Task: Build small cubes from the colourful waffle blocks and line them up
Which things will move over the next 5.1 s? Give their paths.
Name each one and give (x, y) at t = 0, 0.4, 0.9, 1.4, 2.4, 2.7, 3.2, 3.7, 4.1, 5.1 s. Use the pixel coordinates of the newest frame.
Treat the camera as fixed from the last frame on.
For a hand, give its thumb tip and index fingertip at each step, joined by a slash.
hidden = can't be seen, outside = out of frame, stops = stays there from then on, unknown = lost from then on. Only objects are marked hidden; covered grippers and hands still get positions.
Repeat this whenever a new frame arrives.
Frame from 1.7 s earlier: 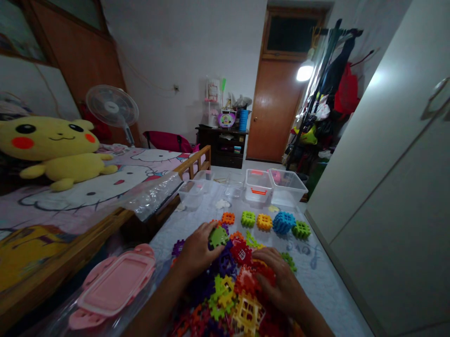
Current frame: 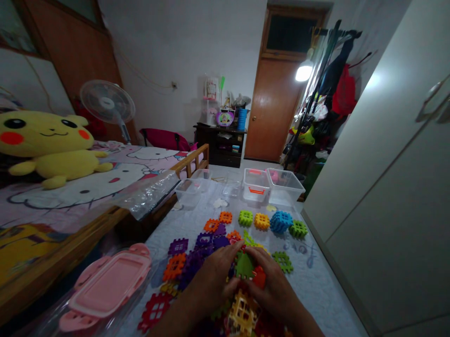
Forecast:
solid green waffle block: (244, 265) (243, 266) (258, 256) (303, 259) (303, 264) (304, 266) hidden hidden hidden hidden
green lattice waffle block: (283, 261) (283, 261) (283, 261) (283, 261) (307, 249) (307, 258) (304, 260) (305, 261) (306, 258) (298, 226)
left hand: (233, 280)/(244, 244) (230, 281)/(245, 247) (226, 272)/(236, 241) (201, 246)/(197, 239) (195, 242)/(193, 240) stops
right hand: (248, 281)/(243, 250) (248, 283)/(242, 248) (263, 270)/(256, 243) (308, 272)/(299, 252) (304, 255)/(300, 237) (307, 267)/(301, 249) (305, 273)/(297, 252) (307, 274)/(299, 249) (310, 268)/(301, 250) (304, 238)/(295, 215)

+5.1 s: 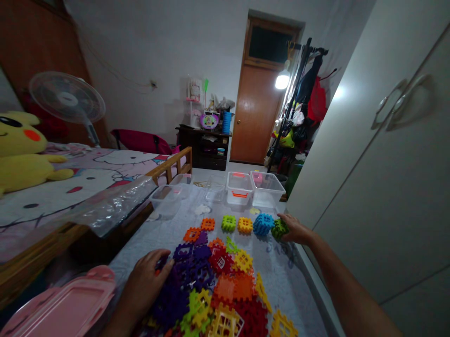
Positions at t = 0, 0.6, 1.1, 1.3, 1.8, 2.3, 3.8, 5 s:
yellow waffle block: (243, 260) (243, 260) (243, 260) (242, 259) (248, 262) (259, 260) stops
right hand: (285, 239)/(277, 216) (285, 236)/(277, 218) (256, 268)/(250, 252) (247, 271)/(242, 248) (256, 258)/(251, 249) (262, 258)/(257, 254) (269, 270)/(258, 246) (265, 269)/(258, 255)

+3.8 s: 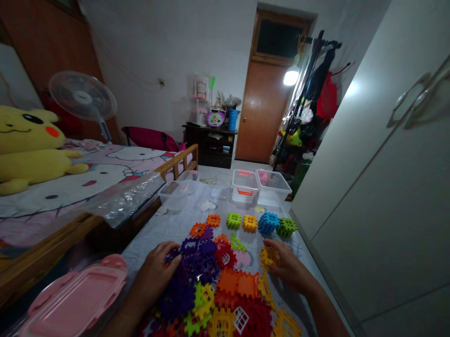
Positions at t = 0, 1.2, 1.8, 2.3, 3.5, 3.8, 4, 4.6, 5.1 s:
yellow waffle block: (266, 256) (264, 256) (247, 219) stops
orange waffle block: (213, 220) (213, 220) (213, 220) (213, 220) (213, 220) (213, 220) (209, 221) (212, 222) (251, 246)
right hand: (273, 267)/(263, 244) (269, 267)/(263, 252) (250, 226)/(249, 214) (249, 227)/(249, 214) (247, 252)/(244, 256) (219, 237)/(213, 238) (211, 225)/(209, 220) (213, 232)/(209, 214) (251, 256)/(246, 239)

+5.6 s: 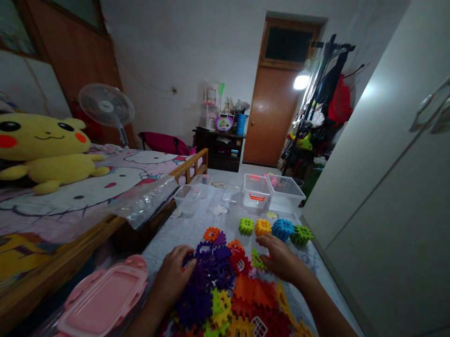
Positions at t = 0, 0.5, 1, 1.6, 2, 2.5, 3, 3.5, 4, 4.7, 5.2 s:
orange waffle block: (235, 245) (233, 246) (233, 247) (239, 248) (263, 246) (277, 261) (279, 258) (278, 260) (279, 258) (274, 255) (226, 219)
right hand: (265, 257)/(253, 244) (244, 249)/(233, 248) (244, 256)/(236, 252) (248, 252)/(239, 248) (271, 257)/(259, 242) (285, 274)/(275, 254) (280, 267)/(277, 251) (279, 271)/(275, 251) (279, 269)/(275, 250) (273, 265)/(271, 251) (226, 228)/(230, 217)

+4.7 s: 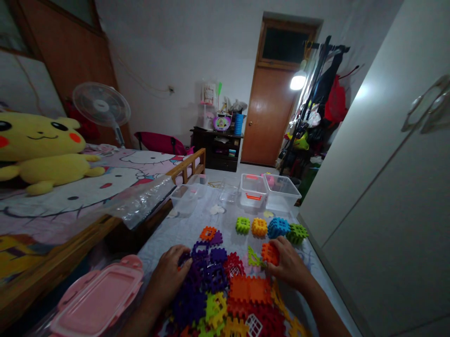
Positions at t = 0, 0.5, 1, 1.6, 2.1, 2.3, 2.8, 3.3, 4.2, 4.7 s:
orange waffle block: (270, 253) (223, 218) (222, 222) (223, 222) (223, 222) (223, 222) (223, 222) (223, 222) hidden hidden
orange waffle block: (209, 233) (209, 233) (209, 233) (204, 233) (212, 235) (207, 239) (225, 240) (225, 242) (221, 222) (224, 222)
purple open-frame waffle block: (201, 249) (201, 249) (201, 249) (198, 244) (196, 240) (195, 239) (184, 234) (184, 234) (186, 242) (185, 242)
left hand: (190, 258)/(192, 254) (189, 259)/(192, 254) (189, 258)/(193, 254) (189, 259)/(192, 253) (189, 259)/(191, 249) stops
right hand: (269, 262)/(267, 249) (223, 227)/(227, 216) (223, 232)/(225, 220) (204, 236)/(206, 233) (217, 233)/(216, 235) (212, 238)/(210, 240) (232, 241)/(225, 232) (227, 247)/(227, 239) (221, 227)/(223, 222) (211, 235)/(206, 230)

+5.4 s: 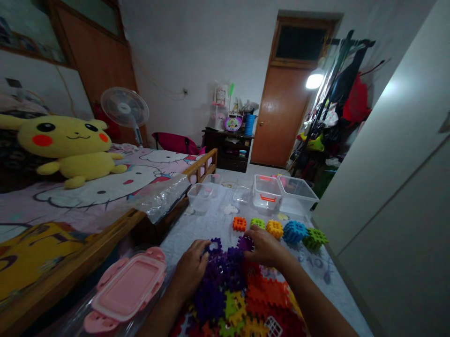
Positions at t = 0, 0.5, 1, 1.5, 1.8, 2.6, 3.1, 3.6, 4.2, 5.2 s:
solid purple waffle block: (245, 244) (284, 261) (288, 264) (283, 266) stops
dark purple waffle block: (236, 256) (236, 256) (236, 256) (236, 256) (236, 256) (235, 255) (245, 249) (243, 245) (240, 240) (239, 243)
right hand: (245, 252)/(246, 247) (290, 274)/(283, 263) (295, 276)/(286, 261) (288, 276)/(281, 263) (285, 259)/(280, 257) (244, 259)/(237, 253) (246, 261)/(237, 238) (239, 293)/(231, 265) (240, 251)/(238, 235) (238, 251)/(242, 240)

